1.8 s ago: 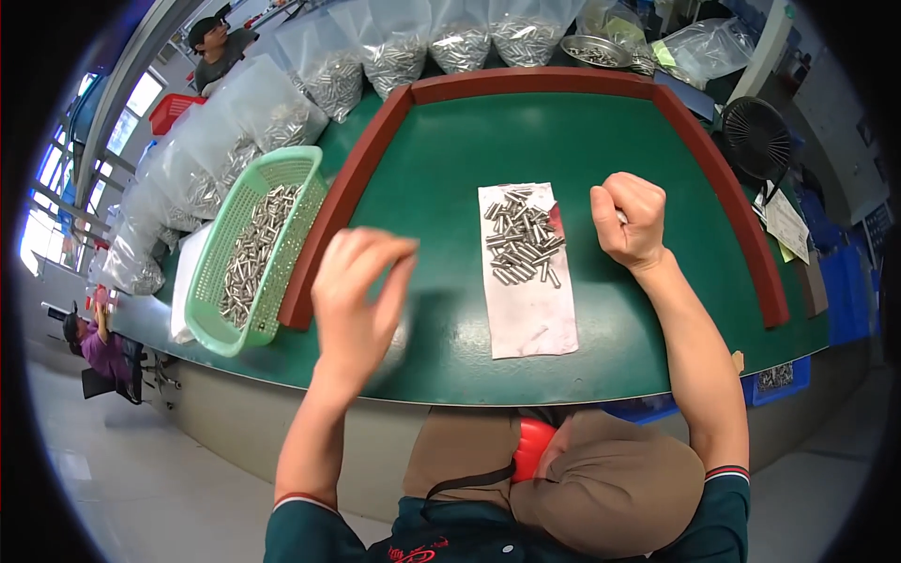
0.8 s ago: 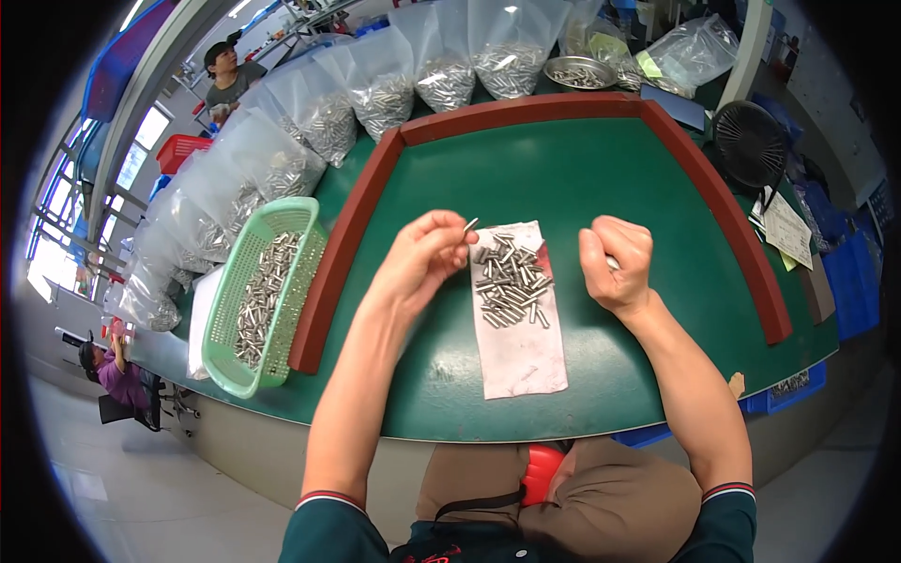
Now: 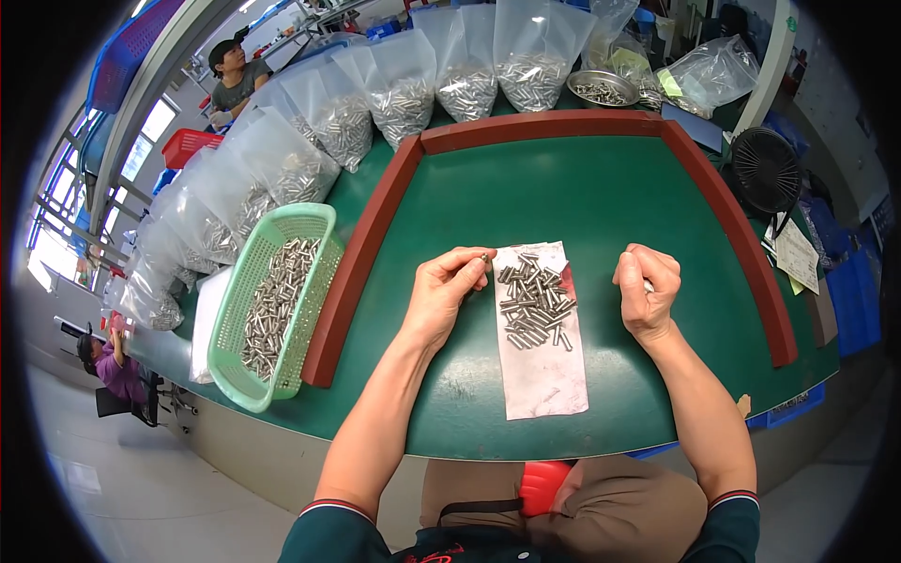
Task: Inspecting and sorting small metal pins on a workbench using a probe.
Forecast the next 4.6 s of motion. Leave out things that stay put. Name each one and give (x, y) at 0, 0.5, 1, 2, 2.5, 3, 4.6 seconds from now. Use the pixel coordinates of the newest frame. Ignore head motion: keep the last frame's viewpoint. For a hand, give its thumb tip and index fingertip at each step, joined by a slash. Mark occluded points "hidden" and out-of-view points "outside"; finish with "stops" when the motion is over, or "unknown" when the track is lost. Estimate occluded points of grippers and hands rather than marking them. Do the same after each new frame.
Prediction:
dark metal probe tool: (648, 286) (645, 286) (629, 310) (579, 347) (579, 348) (572, 353) (624, 285)
small metal pin: (487, 256) (484, 260) (542, 355) (540, 362) (541, 362) (541, 362) hidden
left hand: (482, 263)/(490, 256) (479, 261)/(491, 257) (532, 359)/(528, 356) (529, 365)/(526, 365) (528, 365)/(528, 364) (529, 365)/(528, 365) (508, 312)/(506, 306)
right hand: (619, 254)/(637, 283) (615, 254)/(632, 284) (673, 250)/(655, 315) (607, 273)/(610, 334) (603, 276)/(606, 338) (595, 289)/(598, 350) (659, 219)/(666, 271)

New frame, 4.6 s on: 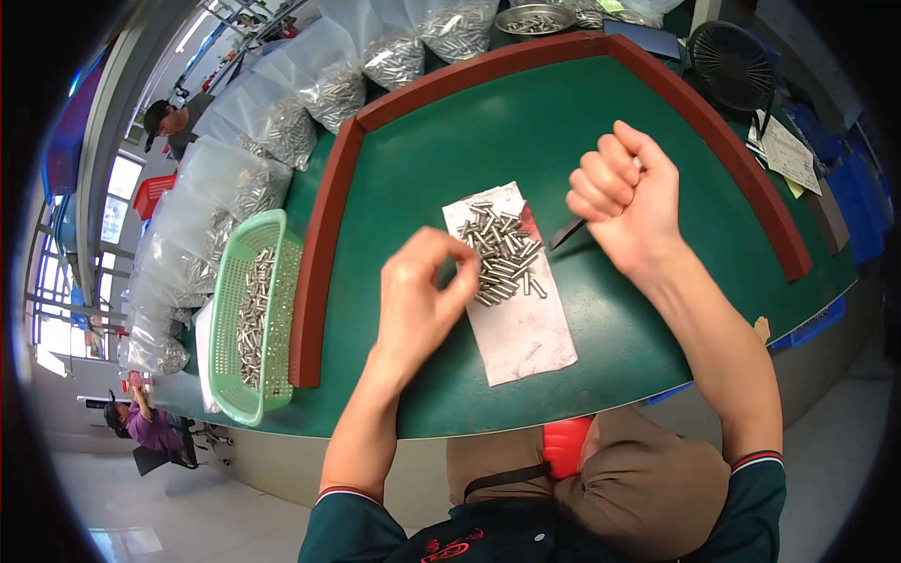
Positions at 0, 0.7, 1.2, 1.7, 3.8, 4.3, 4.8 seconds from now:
dark metal probe tool: (588, 210) (562, 257) (540, 295) hidden hidden hidden hidden

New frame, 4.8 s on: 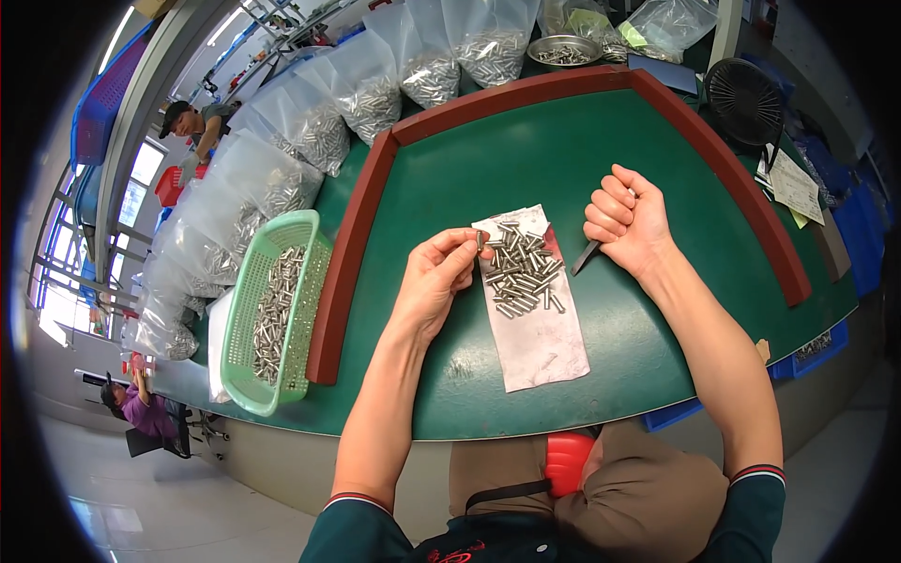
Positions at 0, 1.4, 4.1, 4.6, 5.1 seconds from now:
dark metal probe tool: hidden (559, 309) hidden hidden (598, 239)
small metal pin: (480, 241) (537, 325) (440, 272) hidden hidden
left hand: (474, 244)/(482, 242) (526, 332)/(517, 334) (444, 247)/(451, 259) (486, 273)/(480, 269) (487, 266)/(486, 268)

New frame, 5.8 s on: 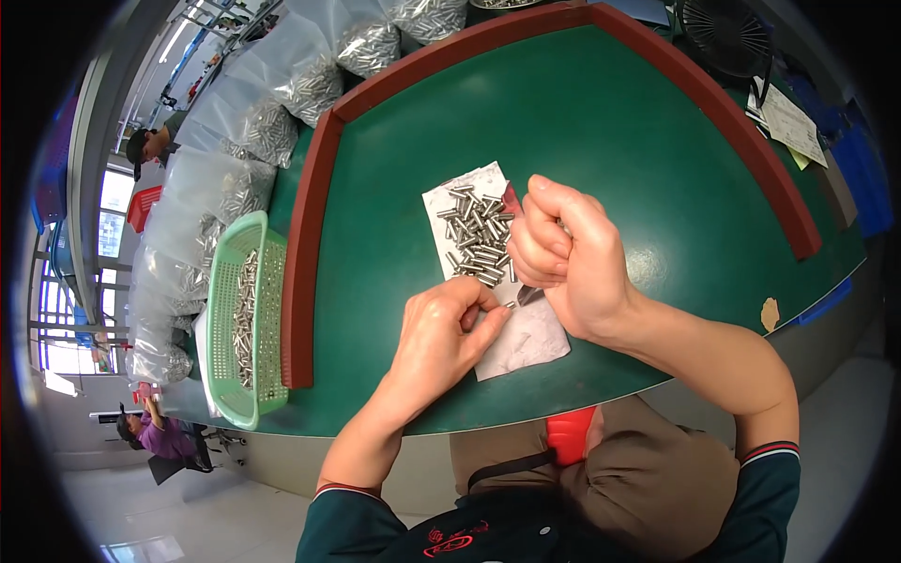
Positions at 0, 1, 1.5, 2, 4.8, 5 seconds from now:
dark metal probe tool: (531, 284) (527, 295) (557, 204) hidden (567, 199) (566, 198)
small metal pin: (510, 304) (511, 306) (424, 248) (415, 258) hidden hidden
left hand: (499, 315)/(482, 314) (501, 314)/(486, 317) (408, 245)/(423, 246) (403, 228)/(429, 245) (421, 238)/(435, 234) (420, 238)/(433, 234)
right hand: (535, 179)/(571, 244) (509, 214)/(548, 269) (571, 114)/(607, 156) unknown

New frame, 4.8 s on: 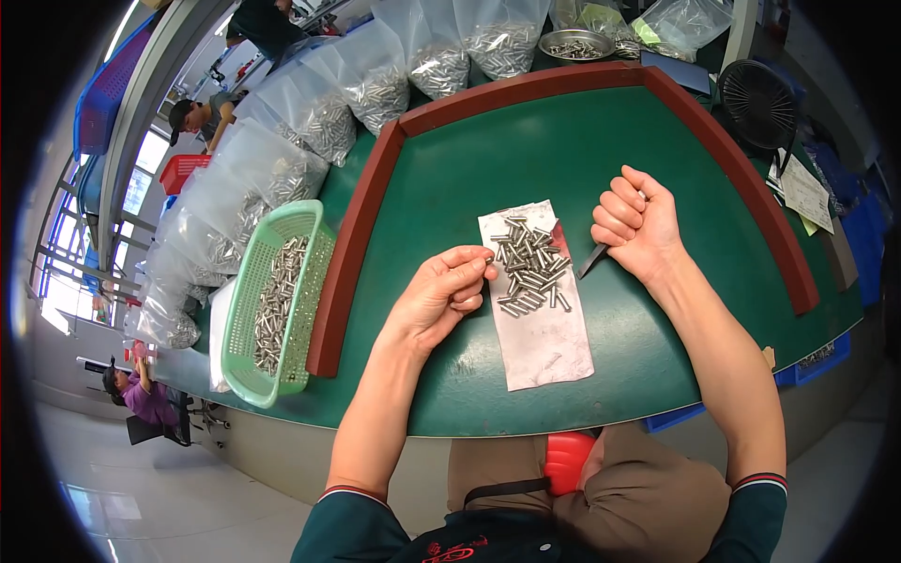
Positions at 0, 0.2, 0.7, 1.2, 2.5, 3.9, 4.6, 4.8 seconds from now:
dark metal probe tool: (604, 243) (604, 243) (607, 244) (571, 308) (560, 318) (588, 190) (609, 180) (608, 182)
small metal pin: (491, 260) (489, 258) (492, 260) (540, 332) (541, 326) hidden hidden hidden
left hand: (475, 257)/(486, 256) (474, 257)/(486, 255) (482, 259)/(494, 268) (532, 339)/(517, 336) (534, 333)/(517, 331) (453, 202)/(465, 203) (246, 251)/(247, 242) (382, 278)/(362, 240)
right hand: (620, 171)/(641, 207) (620, 170)/(641, 207) (623, 169)/(645, 208) (588, 227)/(606, 289) (561, 233)/(581, 287) (569, 180)/(573, 175) (593, 161)/(597, 166) (587, 161)/(593, 170)

